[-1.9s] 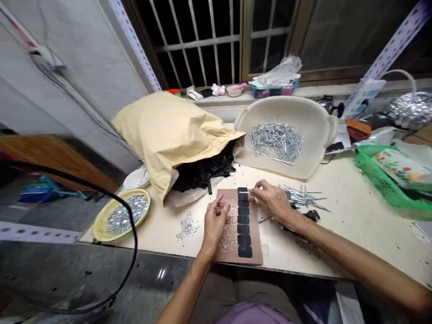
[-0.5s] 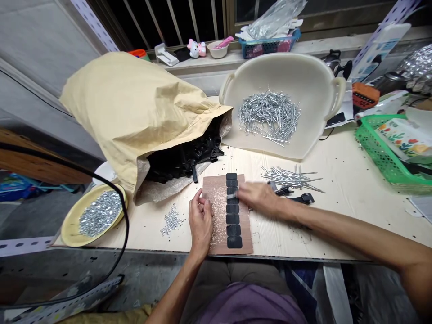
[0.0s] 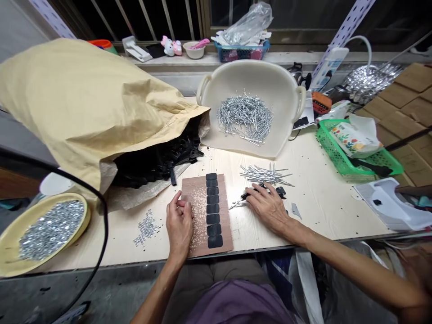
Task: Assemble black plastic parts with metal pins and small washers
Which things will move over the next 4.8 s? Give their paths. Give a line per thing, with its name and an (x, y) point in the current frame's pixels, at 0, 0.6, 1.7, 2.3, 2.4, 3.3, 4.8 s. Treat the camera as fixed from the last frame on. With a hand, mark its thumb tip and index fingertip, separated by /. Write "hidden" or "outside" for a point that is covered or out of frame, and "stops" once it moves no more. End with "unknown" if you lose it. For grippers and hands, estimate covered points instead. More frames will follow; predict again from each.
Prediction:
small bunch of black parts with pins: (266, 193) (280, 206) hidden hidden hidden hidden hidden
bundle of black plastic parts: hidden hidden hidden hidden hidden (165, 167) (148, 196)
left hand: (189, 204)/(180, 192) (191, 205)/(183, 192) (192, 205)/(184, 192) (167, 207)/(166, 197) (157, 201)/(161, 193) (172, 176)/(177, 163) (161, 191)/(160, 186)
right hand: (250, 201)/(248, 201) (261, 203)/(259, 203) (347, 262)/(347, 254) (164, 180)/(174, 179) (167, 180)/(176, 181) (186, 164)/(182, 157) (172, 174)/(172, 175)

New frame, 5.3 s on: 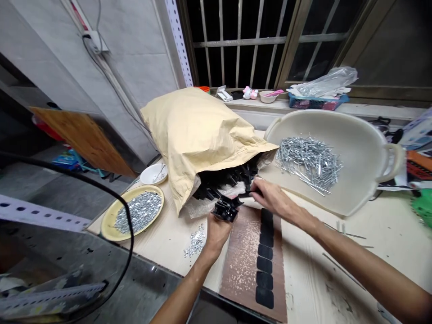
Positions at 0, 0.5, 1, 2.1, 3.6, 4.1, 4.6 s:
bundle of black plastic parts: (225, 209) (240, 195) (246, 198) (292, 242) (301, 228) (285, 215) (306, 230)
metal pin: hidden hidden hidden (363, 261) (331, 221) hidden hidden
left hand: (239, 209)/(236, 199) (256, 199)/(251, 199) (264, 207)/(260, 205) (316, 267)/(309, 249) (312, 243)/(304, 231) (315, 234)/(304, 221) (328, 244)/(314, 226)
right hand: (252, 192)/(251, 193) (302, 176)/(298, 179) unknown

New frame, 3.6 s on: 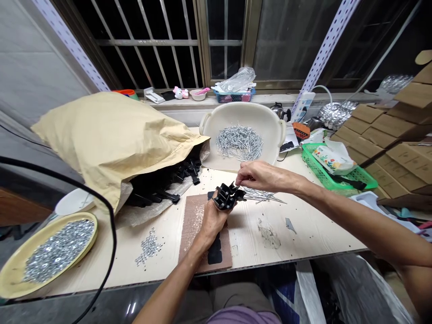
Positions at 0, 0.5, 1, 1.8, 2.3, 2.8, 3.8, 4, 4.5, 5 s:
bundle of black plastic parts: (227, 197) (211, 192) (225, 197) (237, 194) (239, 193) (235, 193) (231, 187) (226, 190) (232, 189) (234, 188)
metal pin: hidden hidden (254, 186) (243, 178) hidden hidden hidden hidden hidden hidden
metal pin: hidden hidden hidden hidden hidden hidden hidden (252, 193) (253, 175) (238, 179)
left hand: (234, 205)/(229, 199) (230, 197)/(227, 192) (238, 201)/(231, 192) (247, 205)/(242, 196) (248, 202)/(243, 192) (245, 201)/(241, 192) (244, 196)/(240, 190) (241, 196)/(237, 191) (241, 198)/(238, 192) (243, 195)/(235, 184)
right hand: (242, 182)/(237, 186) (248, 171)/(246, 173) (256, 186)/(256, 189) (248, 173)/(250, 170) (256, 177)/(249, 164) (272, 190)/(271, 193) (253, 185)/(249, 177) (256, 195)/(255, 197) (266, 168)/(272, 153) (238, 183)/(238, 176)

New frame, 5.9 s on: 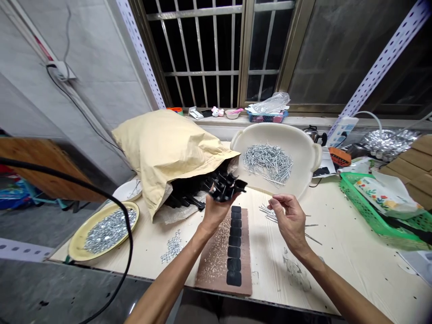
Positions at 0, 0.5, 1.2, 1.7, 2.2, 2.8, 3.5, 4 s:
bundle of black plastic parts: (226, 187) (226, 182) (234, 193) stops
black plastic part with metal pin: hidden hidden hidden hidden (224, 239) (216, 241) (232, 238) (241, 235)
left hand: (236, 190)/(229, 182) (234, 190)/(226, 182) (240, 201)/(240, 183) (224, 255)/(230, 232) (185, 253)/(188, 251) (191, 233)/(192, 234) (205, 231)/(206, 228) (212, 230)/(213, 228)

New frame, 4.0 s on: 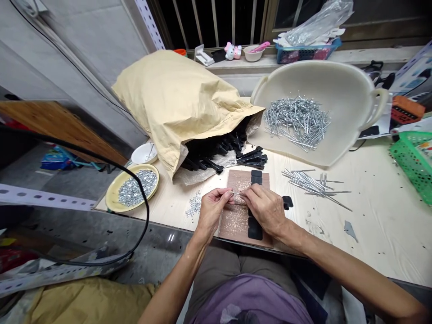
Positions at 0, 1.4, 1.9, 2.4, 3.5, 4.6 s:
black plastic part with metal pin: (267, 199) (283, 204) (297, 180) (301, 205) (324, 221) (324, 221)
left hand: (232, 193)/(232, 190) (244, 192)/(247, 190) (239, 194)/(239, 185) (236, 192)/(236, 184) (228, 194)/(229, 185) (198, 192)/(199, 193)
right hand: (244, 197)/(245, 197) (256, 197)/(255, 198) (268, 184)/(267, 186) (268, 193)/(264, 200) (268, 182)/(266, 180) (240, 181)/(237, 177)

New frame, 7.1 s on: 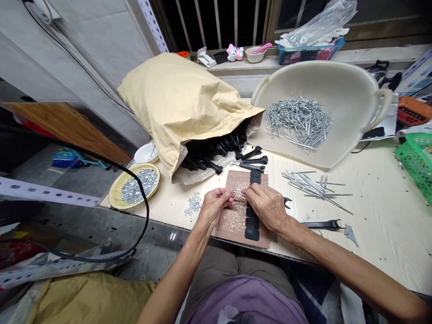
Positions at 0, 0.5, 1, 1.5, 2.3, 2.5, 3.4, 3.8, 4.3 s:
black plastic part with metal pin: (267, 199) (267, 199) (265, 202) (267, 201) (268, 202) (269, 200) (274, 202) stops
left hand: (233, 191)/(233, 193) (235, 194)/(233, 195) (235, 196)/(232, 199) (236, 193)/(235, 197) (238, 191)/(237, 198) (239, 191)/(237, 198) (241, 190)/(243, 198) (247, 193)/(246, 198) (247, 192)/(245, 197)

